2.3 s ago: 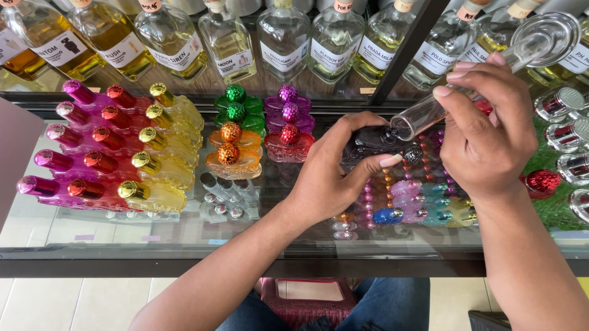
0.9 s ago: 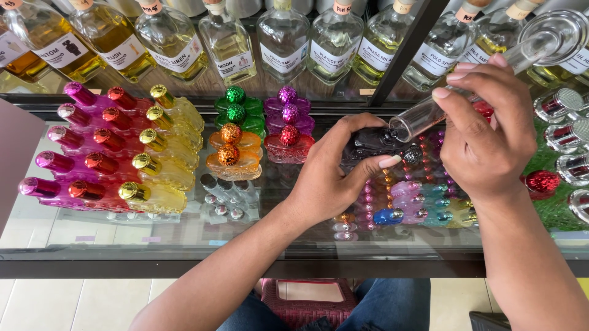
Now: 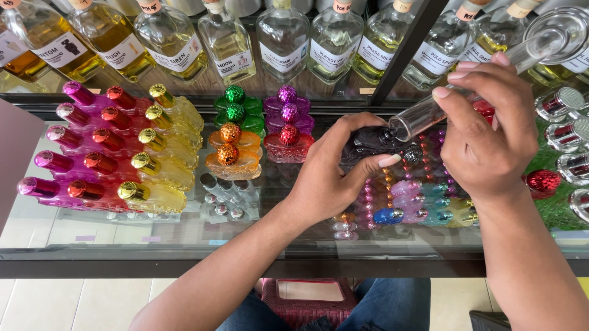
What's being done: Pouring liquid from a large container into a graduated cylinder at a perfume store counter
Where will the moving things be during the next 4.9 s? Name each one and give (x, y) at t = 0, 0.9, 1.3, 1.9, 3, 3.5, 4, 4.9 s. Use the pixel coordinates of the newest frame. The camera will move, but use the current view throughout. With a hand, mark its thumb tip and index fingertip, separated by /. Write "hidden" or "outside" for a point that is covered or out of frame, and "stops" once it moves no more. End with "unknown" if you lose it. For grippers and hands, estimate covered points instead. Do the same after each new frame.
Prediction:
clear glass graduated cylinder: (475, 83) (477, 81) (449, 93) (449, 88) (424, 83) (419, 87) stops
black glass perfume bottle: (373, 143) (373, 144) (370, 140) (367, 131) (374, 139) (383, 150) (387, 157) (376, 159)
black textured round bottle cap: (411, 154) (411, 154) (411, 154) (411, 154) (411, 154) (415, 153) (493, 155) (398, 155)
left hand: (391, 160)/(379, 124) (390, 159)/(379, 125) (386, 154)/(373, 121) (379, 144)/(366, 111) (388, 152)/(375, 120) (396, 162)/(384, 130) (401, 169)/(389, 143) (396, 176)/(386, 151)
right hand: (464, 87)/(439, 91) (456, 86)/(436, 95) (437, 87)/(428, 91) (428, 91)/(463, 68) (400, 110)/(467, 44) (400, 164)/(420, 136) (474, 150)/(478, 135) (391, 168)/(382, 139)

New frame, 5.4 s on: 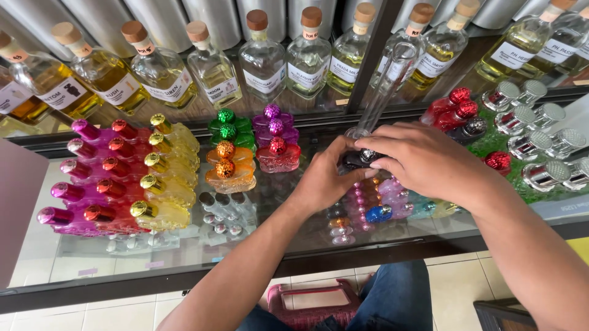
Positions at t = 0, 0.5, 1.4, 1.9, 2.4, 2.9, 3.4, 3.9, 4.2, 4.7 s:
black glass perfume bottle: (356, 160) (353, 160) (354, 159) (355, 162) (353, 175) (346, 167) (350, 170) (363, 172) (358, 167) (353, 180)
black textured round bottle cap: (368, 154) (368, 158) (369, 155) (368, 159) (366, 174) (360, 163) (370, 162) (390, 163) (429, 158) hidden
left hand: (374, 172)/(363, 151) (369, 176)/(362, 148) (366, 176)/(363, 146) (367, 177)/(364, 150) (377, 197)/(371, 168) (369, 188)/(359, 168) (364, 185)/(361, 164) (380, 182)/(370, 159) (375, 174)/(365, 150) (375, 192)/(368, 164)
right hand: (375, 165)/(355, 143) (377, 167)/(365, 149) (361, 164)/(366, 142) (365, 168)/(363, 148) (362, 184)/(355, 156) (356, 173)/(350, 143) (350, 167)/(364, 151) (363, 148)/(389, 166) (400, 145)/(403, 156) (382, 175)/(368, 165)

